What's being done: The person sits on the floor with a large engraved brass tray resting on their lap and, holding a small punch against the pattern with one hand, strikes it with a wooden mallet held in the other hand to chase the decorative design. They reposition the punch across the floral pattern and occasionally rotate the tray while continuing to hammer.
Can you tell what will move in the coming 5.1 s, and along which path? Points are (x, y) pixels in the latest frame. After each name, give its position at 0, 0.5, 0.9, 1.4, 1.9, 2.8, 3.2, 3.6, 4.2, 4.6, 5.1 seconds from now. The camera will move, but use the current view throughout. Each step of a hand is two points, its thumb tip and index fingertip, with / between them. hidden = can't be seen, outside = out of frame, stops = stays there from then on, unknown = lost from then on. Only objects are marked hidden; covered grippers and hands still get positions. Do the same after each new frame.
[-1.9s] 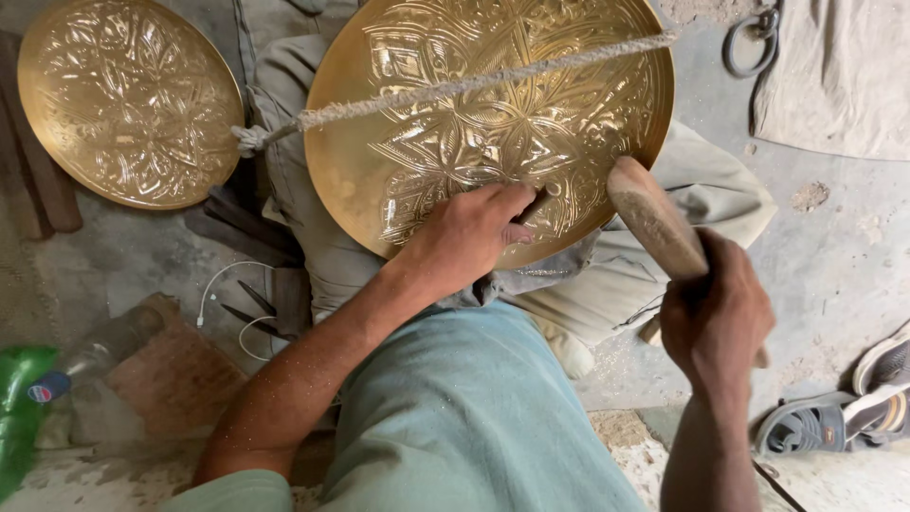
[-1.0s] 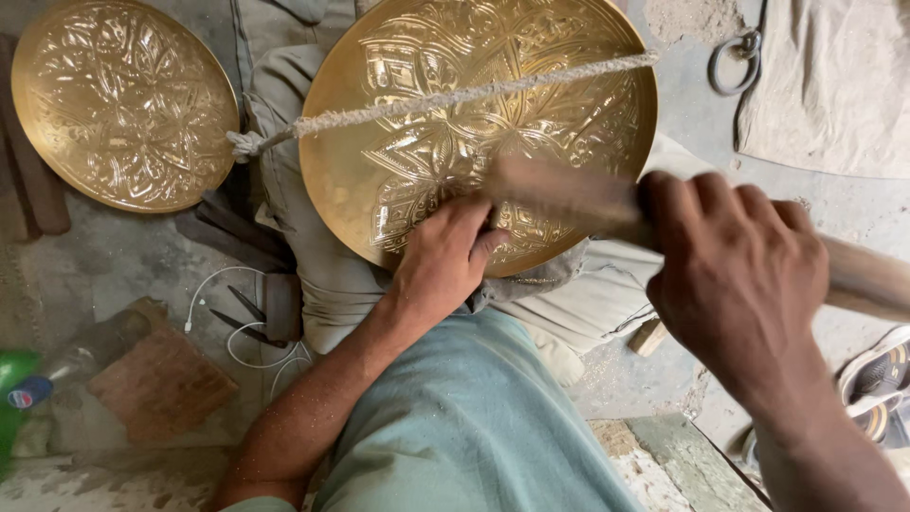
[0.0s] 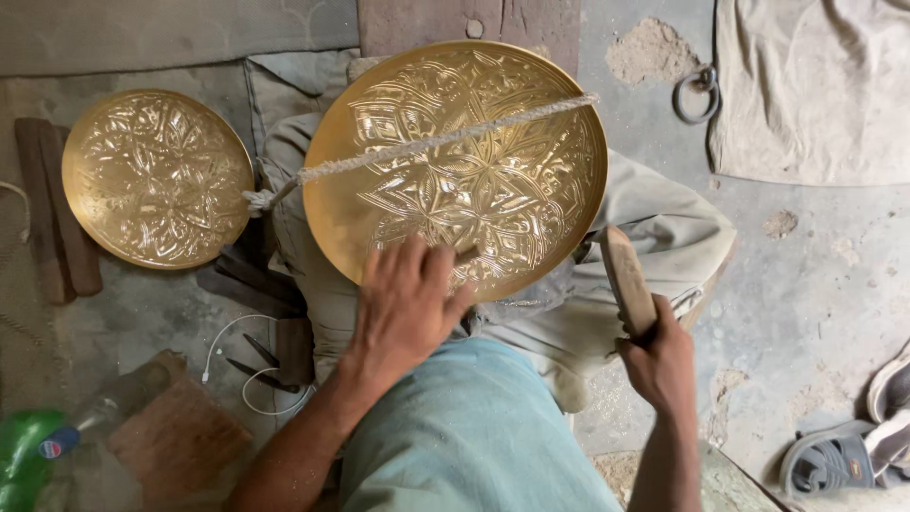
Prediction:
wooden mallet stick: (636, 306) (632, 309) (632, 306) (668, 276) (603, 196) (504, 174) (424, 158) (484, 173) (480, 177) (492, 189) (675, 213)
small wooden-handled punch: (464, 257) (341, 280) (423, 182) (345, 294) (402, 270) (406, 278) (397, 272) (397, 275) (397, 279) (397, 282) (199, 303)
left hand: (469, 282)/(442, 270) (356, 289)/(346, 268) (454, 193)/(418, 179) (370, 292)/(357, 285) (420, 268)/(407, 265) (422, 277)/(396, 258) (414, 274)/(395, 260) (418, 275)/(396, 261) (411, 275)/(406, 267) (412, 279)/(396, 263) (209, 285)/(195, 282)
right hand: (623, 339)/(636, 305) (606, 336)/(616, 295) (609, 335)/(615, 294) (629, 308)/(653, 276) (609, 188)/(557, 162) (506, 175)/(452, 141) (472, 165)/(408, 124) (482, 190)/(425, 149) (490, 180)/(442, 151) (488, 201)/(446, 172) (633, 244)/(640, 223)

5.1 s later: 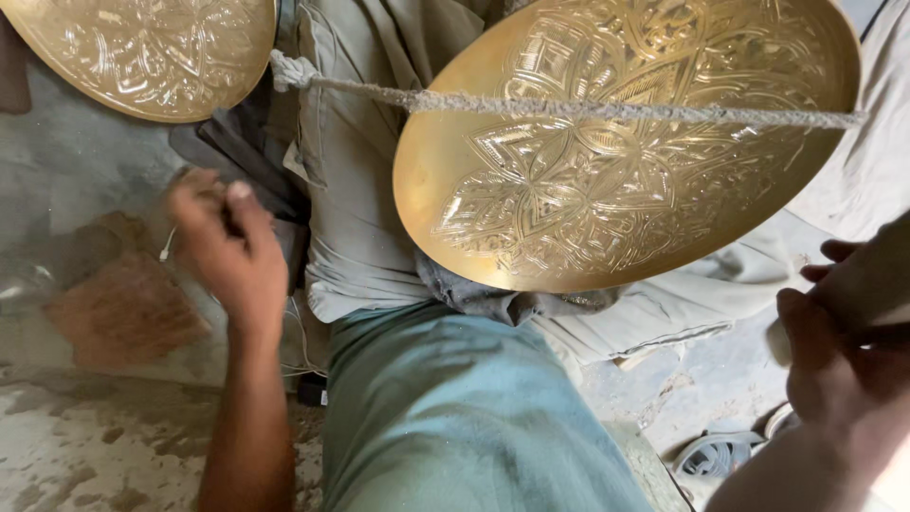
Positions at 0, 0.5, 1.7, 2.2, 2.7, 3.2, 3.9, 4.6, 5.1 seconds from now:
wooden mallet stick: (860, 292) (732, 297) (743, 323) (738, 310) (752, 343) (778, 332) (753, 376) (741, 394) (758, 338)
small wooden-handled punch: (220, 199) hidden (366, 222) (391, 247) (606, 274) (627, 269) (615, 273) (621, 276) (515, 238)
left hand: (238, 178)/(217, 167) (338, 183)/(343, 146) (401, 227)/(387, 220) (415, 251)/(398, 223) (602, 300)/(620, 256) (608, 299)/(629, 263) (605, 298)/(624, 265) (606, 303)/(630, 269) (538, 263)/(522, 223)
right hand: (777, 298)/(808, 284) (699, 311)/(726, 298) (703, 340)/(742, 309) (701, 328)/(731, 301) (699, 368)/(746, 343) (749, 354)/(793, 317) (734, 369)/(767, 330) (726, 387)/(746, 342) (754, 370)/(790, 321)

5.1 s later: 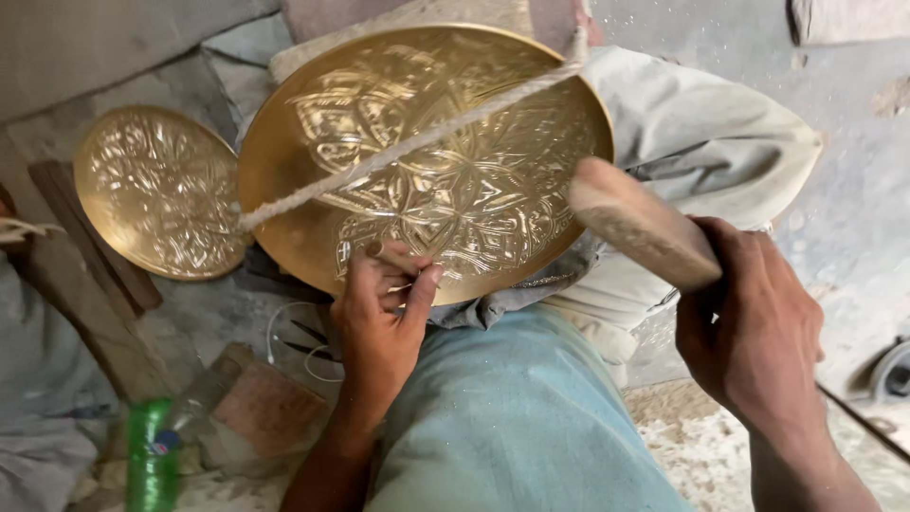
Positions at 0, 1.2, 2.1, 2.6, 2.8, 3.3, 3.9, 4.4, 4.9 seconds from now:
large engraved brass tray: (424, 165) (424, 165) (424, 165) (424, 165) (424, 165) (424, 165) (424, 165) (424, 165) (503, 140)
wooden mallet stick: (682, 250) (467, 209) (494, 208) (410, 235) (416, 235) (502, 208) (574, 196) (617, 160) (662, 168)
small wooden-handled punch: (402, 262) (442, 281) (436, 281) (439, 278) (440, 278) hidden hidden (145, 231) (215, 248)
left hand: (432, 272)/(405, 247) (433, 272)/(430, 269) (438, 271)/(432, 268) (440, 270)/(436, 268) (441, 273)/(435, 271) (442, 271)/(436, 270) (437, 269)/(428, 260) (146, 219)/(123, 217) (235, 232)/(191, 231)
right hand: (698, 283)/(702, 220) (408, 229)/(364, 190) (441, 225)/(405, 191) (404, 227)/(360, 200) (426, 231)/(374, 199) (444, 228)/(405, 191) (499, 220)/(464, 179) (626, 159)/(606, 113) (672, 190)/(682, 119)

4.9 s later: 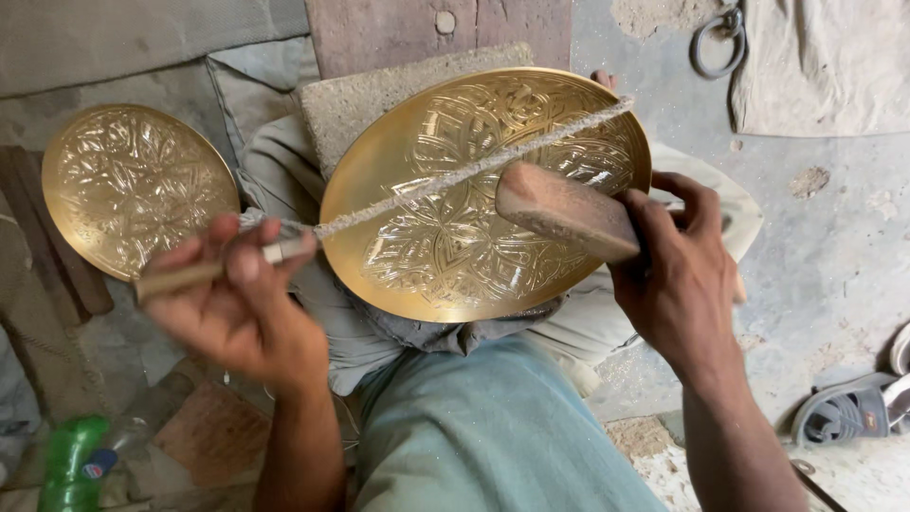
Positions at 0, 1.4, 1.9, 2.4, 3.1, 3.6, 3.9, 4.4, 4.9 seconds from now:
wooden mallet stick: (614, 232) (587, 231) (572, 225) (507, 246) (587, 236) (588, 251) (603, 263) (510, 242) (577, 251)
small wooden-handled punch: (220, 267) (439, 306) (437, 302) (441, 303) hidden hidden hidden (431, 295) hidden
left hand: (243, 255)/(198, 250) (449, 294)/(434, 287) (448, 295)/(432, 289) (448, 298)/(428, 283) (443, 298)/(430, 286) (445, 298)/(432, 286) (431, 307)/(412, 287) (451, 296)/(431, 290) (444, 302)/(424, 284)
right hand: (621, 250)/(630, 195) (565, 237)/(501, 195) (541, 228)/(477, 192) (537, 244)/(496, 193) (542, 237)/(512, 207) (556, 246)/(519, 206) (598, 253)/(567, 216) (587, 245)/(544, 200) (557, 244)/(513, 207)

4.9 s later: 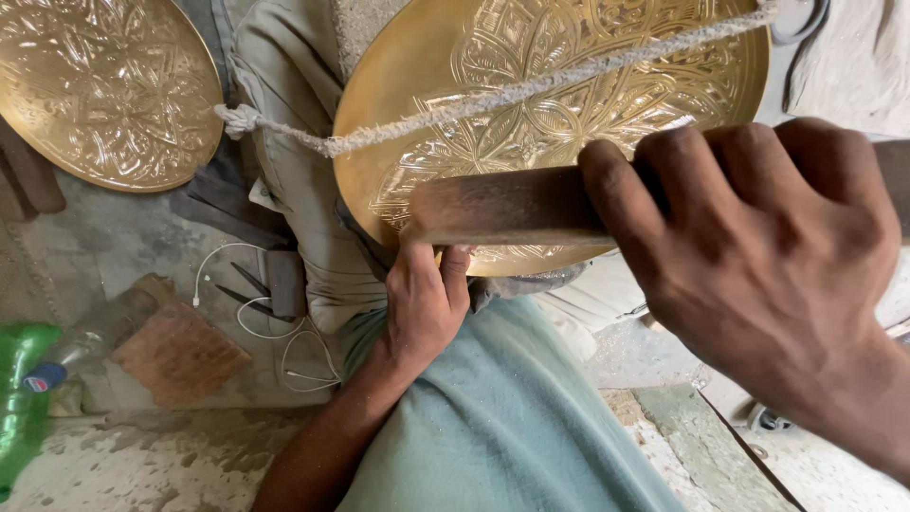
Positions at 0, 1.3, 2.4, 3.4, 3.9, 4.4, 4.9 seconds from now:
wooden mallet stick: (668, 199) (586, 196) (621, 194) (653, 184) (658, 185) (648, 188) (601, 191)
right hand: (637, 188)/(595, 130) (645, 178)/(606, 132) (652, 205)/(620, 156) (632, 168)/(600, 120) (638, 172)/(595, 121) (636, 192)/(601, 139) (620, 193)/(599, 115)

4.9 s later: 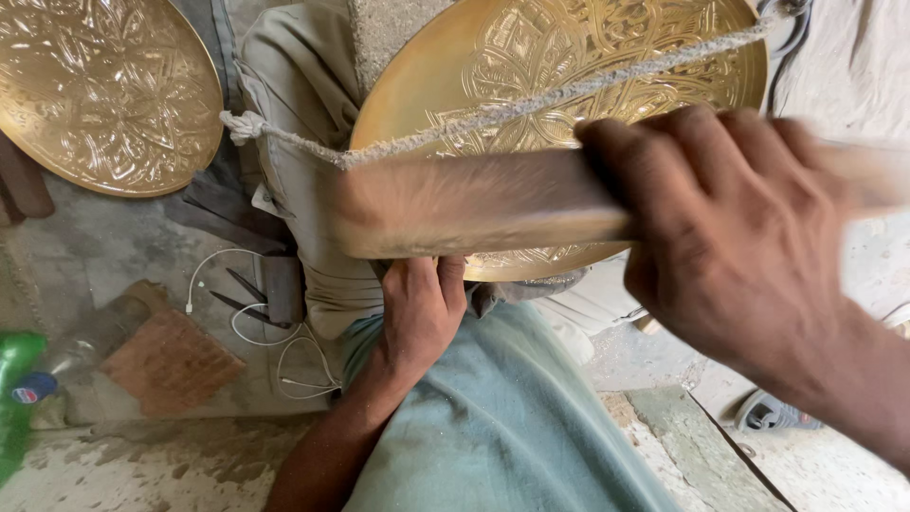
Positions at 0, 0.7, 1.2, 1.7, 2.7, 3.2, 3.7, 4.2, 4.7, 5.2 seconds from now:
large engraved brass tray: (557, 122) (557, 122) (557, 122) (543, 149) (526, 133) stops
wooden mallet stick: (626, 193) (610, 190) (754, 251) (655, 303) (658, 283) (714, 301) (710, 306) (700, 322) (696, 304) (723, 289)
small wooden-handled punch: hidden (445, 242) (359, 272) (329, 291) (515, 229) (575, 248) (587, 249) (582, 244) (581, 241) (524, 215)
left hand: (460, 245)/(446, 226) (460, 241)/(446, 234) (384, 275)/(365, 252) (349, 290)/(345, 265) (539, 250)/(520, 230) (551, 262)/(586, 235) (556, 258)/(586, 240) (560, 260)/(581, 233) (556, 259)/(579, 232) (538, 242)/(532, 208)
right hand: (635, 196)/(617, 123) (639, 168)/(623, 138) (699, 293)/(749, 273) (519, 276)/(622, 239) (610, 307)/(688, 280) (671, 328)/(703, 305) (705, 321)/(722, 272) (696, 336)/(707, 290) (689, 335)/(714, 287) (719, 313)/(752, 263)

